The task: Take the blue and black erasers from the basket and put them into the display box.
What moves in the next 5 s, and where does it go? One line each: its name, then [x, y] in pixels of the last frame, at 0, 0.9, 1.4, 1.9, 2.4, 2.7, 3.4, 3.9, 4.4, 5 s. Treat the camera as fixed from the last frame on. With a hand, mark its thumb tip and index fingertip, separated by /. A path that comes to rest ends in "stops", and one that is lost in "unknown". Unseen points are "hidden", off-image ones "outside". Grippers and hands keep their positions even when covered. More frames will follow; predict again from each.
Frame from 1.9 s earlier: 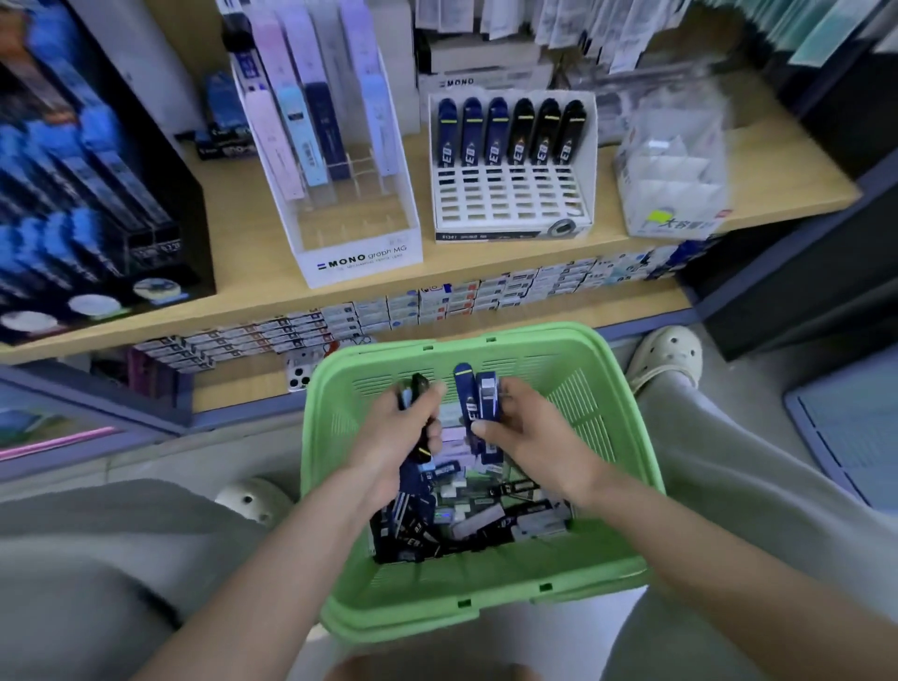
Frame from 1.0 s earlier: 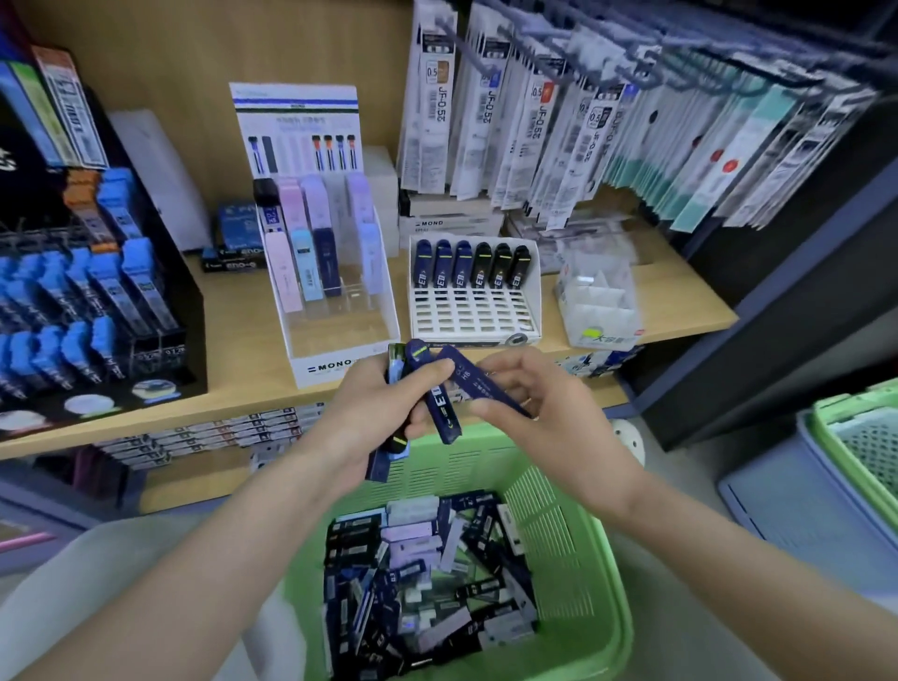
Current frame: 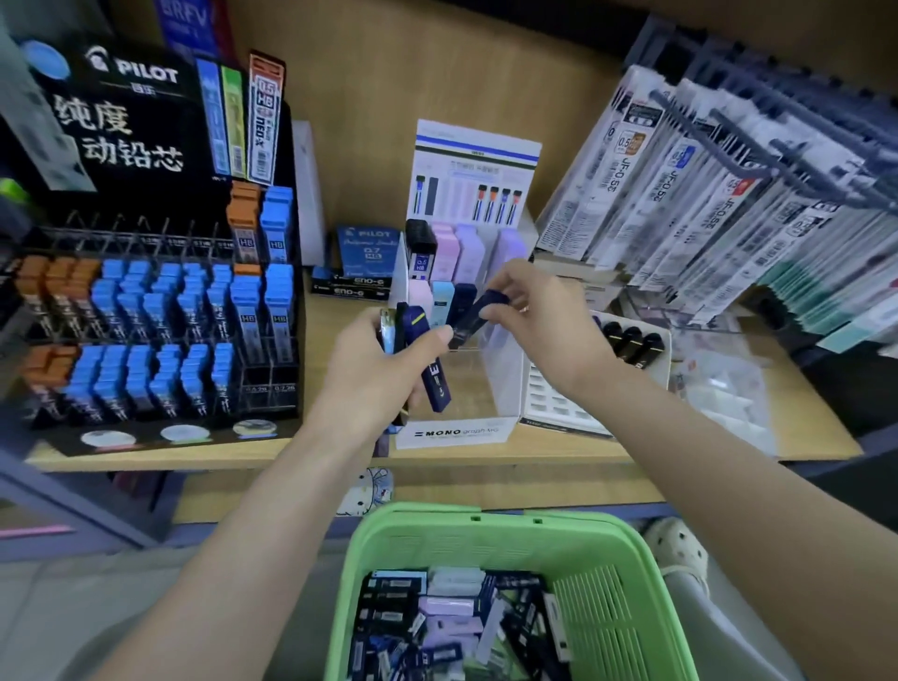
flat navy lead case: [476, 317] [475, 291] [485, 312] [471, 309] [465, 320] stops
navy lead case with yellow stripe: [427, 359] [424, 359] [426, 351] [416, 351] [416, 352] [419, 354] [445, 358] [512, 430] [600, 329] [553, 336]
black lead case with yellow stripe: hidden hidden hidden hidden hidden hidden [402, 359] [490, 382] [480, 389] [473, 386]
light blue lead case with green cap: [387, 334] [380, 339] [387, 330] [375, 328] [372, 329] [374, 330] [384, 331] [478, 383] hidden hidden
flat navy lead case: hidden [383, 435] [381, 436] [374, 433] [373, 432] [373, 433] [380, 428] [418, 444] [450, 457] [450, 445]
left hand: [439, 324]/[424, 334] [431, 319]/[438, 345] [442, 313]/[450, 319] [427, 316]/[426, 328] [426, 315]/[416, 329] [428, 317]/[420, 332] [456, 320]/[438, 334] [540, 405]/[522, 402] [512, 357]/[495, 359] [496, 353]/[487, 358]
right hand: [486, 304]/[484, 294] [511, 292]/[512, 285] [469, 328]/[490, 257] [478, 290]/[483, 277] [476, 311]/[475, 295] [469, 308]/[469, 292] [441, 382]/[443, 381] [530, 397]/[536, 376] [623, 311]/[619, 303] [574, 324]/[564, 314]

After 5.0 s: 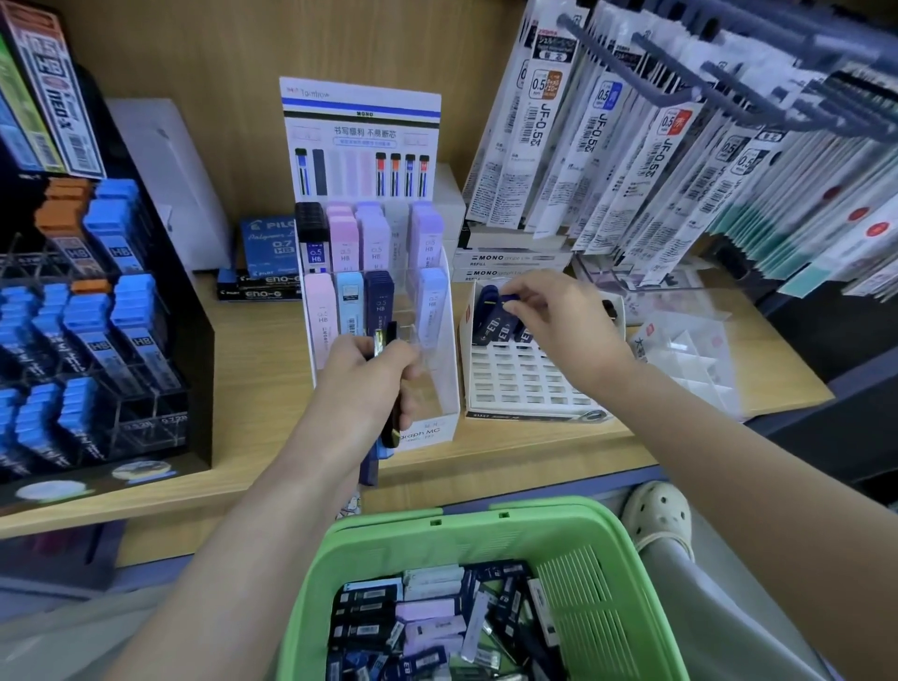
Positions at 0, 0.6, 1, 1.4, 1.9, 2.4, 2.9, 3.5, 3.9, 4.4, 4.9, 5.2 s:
black lead case with yellow stripe: [391, 390] [393, 390] [393, 391] [403, 381] [413, 367] [593, 320] [567, 331] [551, 324] stops
light blue lead case with green cap: hidden hidden hidden [384, 399] [396, 390] [438, 407] [463, 408] [465, 408] [462, 403] [497, 424] [716, 377] [774, 330]
flat navy lead case: [369, 462] [370, 463] [372, 462] [382, 447] [391, 434] [428, 477] [444, 467] [444, 470] [451, 459] [464, 467] [471, 531] [599, 385]
left hand: [416, 348]/[404, 356] [416, 350]/[403, 351] [417, 353]/[404, 354] [412, 328]/[416, 345] [396, 322]/[410, 316] [460, 347]/[458, 368] [468, 352]/[473, 364] [472, 354]/[478, 365] [465, 353]/[472, 356] [516, 384]/[526, 390] [518, 452]/[519, 454] [624, 384]/[630, 392]
right hand: [512, 301]/[501, 291] [501, 302]/[486, 296] [501, 308]/[491, 284] [494, 308]/[488, 273] [421, 403]/[430, 386] [620, 319]/[620, 305] [591, 322]/[582, 312] [577, 317]/[553, 306] [570, 317]/[567, 294] [506, 367]/[506, 370] [760, 350]/[758, 339] [823, 307]/[817, 294]

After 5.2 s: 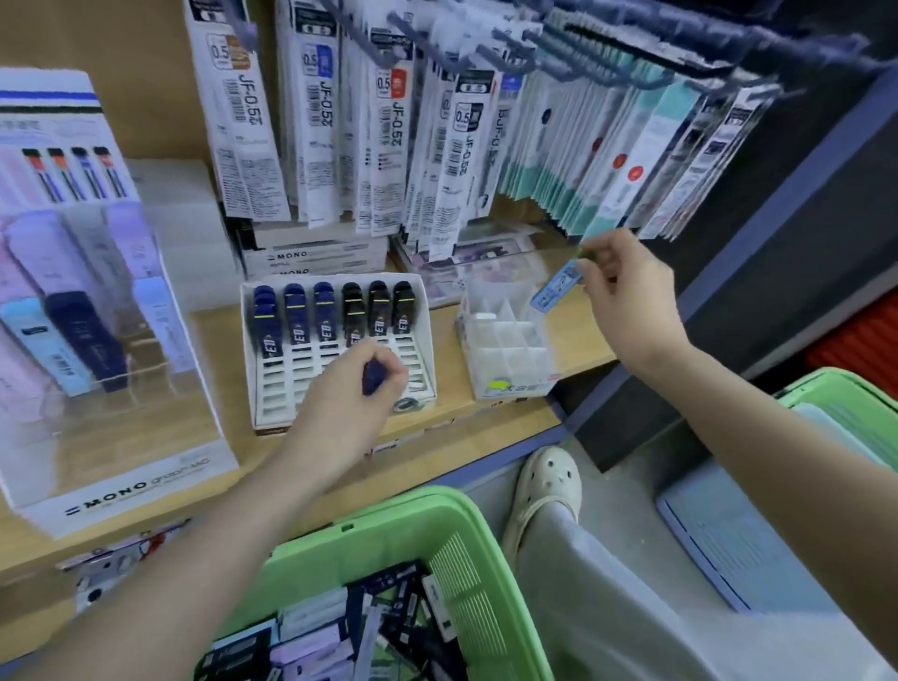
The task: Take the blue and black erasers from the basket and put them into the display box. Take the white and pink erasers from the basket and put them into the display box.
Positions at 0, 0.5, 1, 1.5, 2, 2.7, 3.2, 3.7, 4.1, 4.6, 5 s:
light blue lead case with green cap: [558, 285] [530, 294] [525, 301] [521, 299] [514, 301] stops
flat navy lead case: [373, 375] [437, 332] [484, 301] [479, 281] [473, 276] [463, 297] [485, 364] [575, 312] [570, 315] [558, 315] [550, 307]
clear plastic compartment box: [507, 344] [507, 344] [519, 353] [517, 355] [509, 354] [519, 358] [519, 358] [519, 358] [495, 350] [500, 359] [499, 361]
white-capped clear lead case: hidden hidden [489, 324] [478, 315] [470, 314] [480, 309] hidden hidden hidden [470, 312] [466, 314]
left hand: [403, 369]/[406, 376] [494, 303]/[485, 300] [509, 318]/[486, 303] [488, 282]/[480, 279] [478, 275]/[475, 272] [473, 311]/[458, 283] [509, 358]/[504, 347] [517, 317]/[517, 320] [476, 310]/[483, 299] [479, 283]/[477, 277] [474, 280]/[473, 272]
right hand: [584, 254]/[581, 243] [542, 270]/[533, 263] [531, 279]/[522, 279] [530, 275]/[519, 274] [511, 278]/[509, 268] [503, 300]/[490, 270] [498, 341]/[502, 329] [597, 294]/[587, 300] [589, 287]/[579, 296] [571, 285]/[564, 294] [563, 278]/[557, 286]

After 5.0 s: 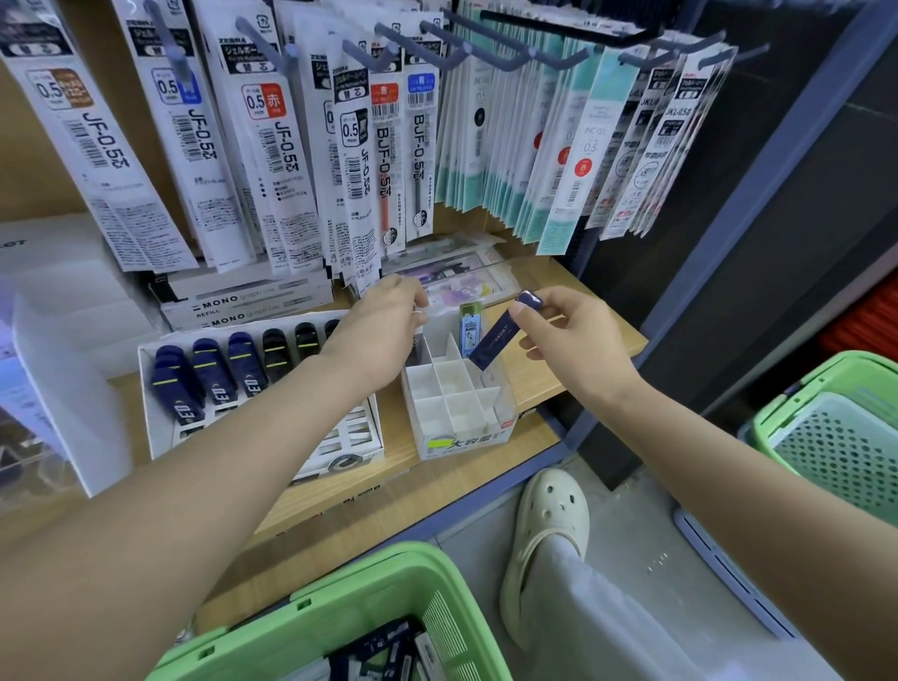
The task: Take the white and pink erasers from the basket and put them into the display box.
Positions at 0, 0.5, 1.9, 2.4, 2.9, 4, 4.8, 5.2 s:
flat navy lead case: [504, 330] [501, 337] [498, 343] [337, 364] outside outside outside outside
left hand: [420, 307]/[421, 297] [417, 323]/[410, 307] [416, 311]/[418, 300] [308, 390]/[321, 415] outside outside outside outside
right hand: [514, 296]/[509, 305] [508, 304]/[508, 313] [509, 313]/[504, 318] [351, 316]/[335, 321] outside outside outside outside

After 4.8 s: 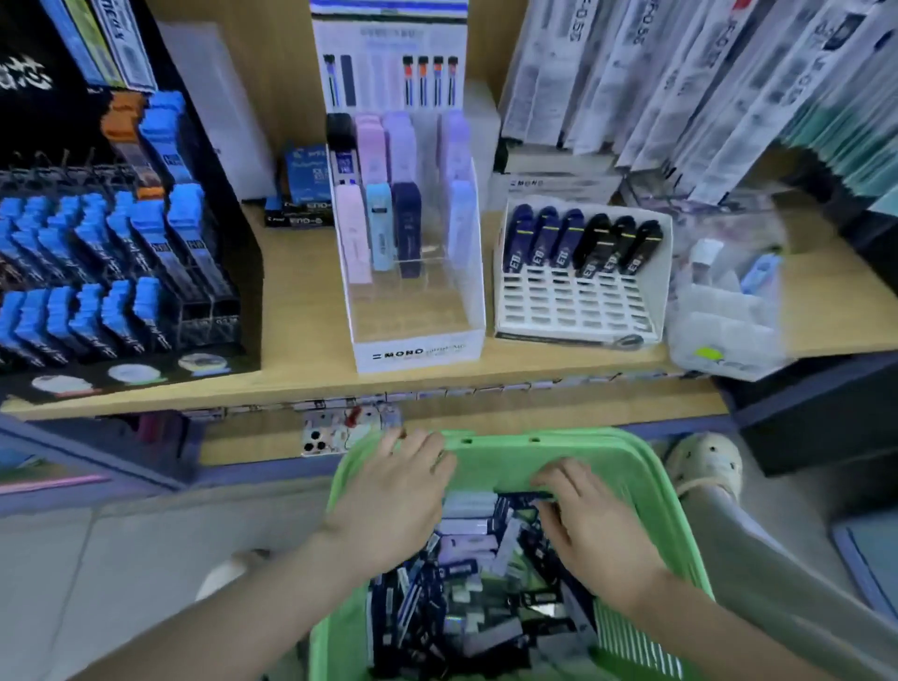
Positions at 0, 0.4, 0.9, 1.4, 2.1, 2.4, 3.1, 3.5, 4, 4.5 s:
white-capped clear lead case: hidden hidden hidden hidden hidden hidden [502, 548] [525, 510] [655, 484] [758, 311]
white-capped clear lead case: hidden hidden hidden hidden hidden hidden hidden hidden [549, 466] [589, 352]
white-capped gray lead case with barcode: hidden hidden hidden hidden hidden hidden hidden [505, 541] [539, 483] [570, 356]
bunch of navy, pink and white lead cases: hidden hidden hidden [458, 562] [441, 517] [427, 534] [436, 546] [466, 509] [499, 428] [538, 292]
left hand: [419, 526]/[433, 485] [447, 583]/[451, 537] [456, 601]/[453, 564] [455, 576]/[456, 564] [456, 524]/[459, 529] [444, 539]/[441, 540] [467, 551]/[466, 551] [503, 508]/[504, 502] [541, 434]/[545, 448] [583, 298]/[586, 307]
right hand: [533, 513]/[525, 494] [533, 593]/[514, 555] [494, 659]/[491, 586] [500, 604]/[484, 576] [490, 573]/[477, 543] [474, 653]/[471, 594] [492, 567]/[496, 564] [508, 530]/[502, 511] [631, 454]/[614, 483] [740, 294]/[763, 281]

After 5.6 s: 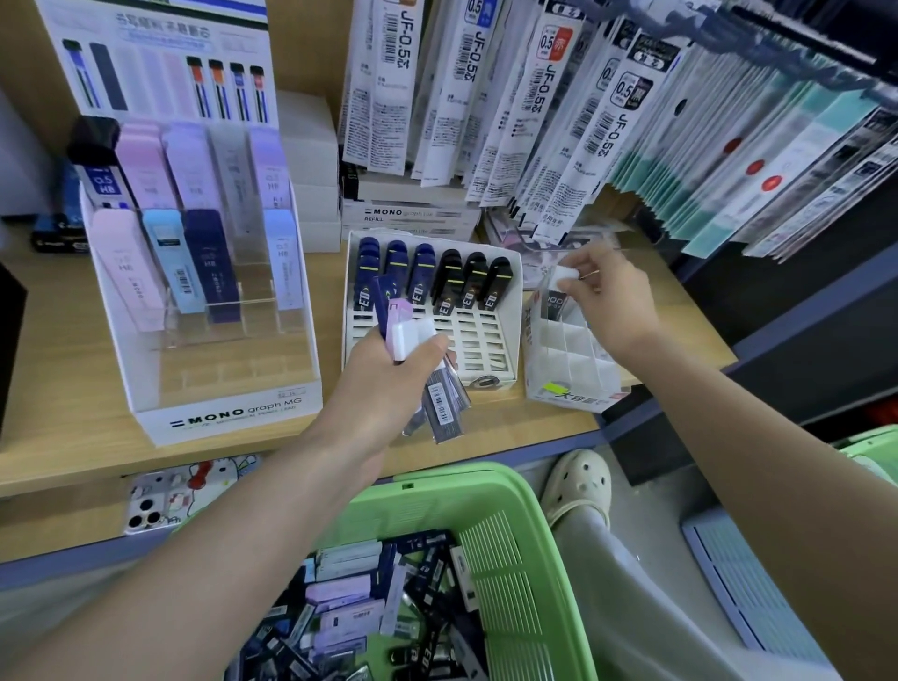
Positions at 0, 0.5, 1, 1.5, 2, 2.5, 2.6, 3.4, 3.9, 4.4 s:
white-capped clear lead case: [452, 379] [454, 382] [448, 375] [561, 305] [565, 286] [557, 287] [557, 289] [559, 292] hidden hidden
white-capped gray lead case with barcode: [436, 393] [439, 397] [431, 409] [423, 413] [433, 416] [437, 416] [440, 411] [483, 372] [575, 290] [559, 282]
bunch of navy, pink and white lead cases: [398, 326] [401, 331] [386, 341] [378, 338] [393, 338] [400, 338] [399, 335] [376, 335] [392, 345] [398, 348]
left hand: [445, 334]/[457, 350] [444, 335]/[456, 350] [436, 346]/[447, 352] [424, 345]/[427, 352] [433, 345]/[432, 350] [439, 345]/[442, 353] [439, 342]/[441, 349] [427, 329]/[435, 334] [439, 347]/[442, 354] [445, 353]/[446, 358]
right hand: [566, 279]/[561, 266] [565, 288]/[571, 267] [451, 376]/[441, 388] [550, 313]/[573, 277] [575, 266]/[573, 256] [562, 288]/[564, 277] [568, 282]/[569, 267] [475, 373]/[472, 353] [576, 290]/[593, 277] [565, 283]/[565, 275]

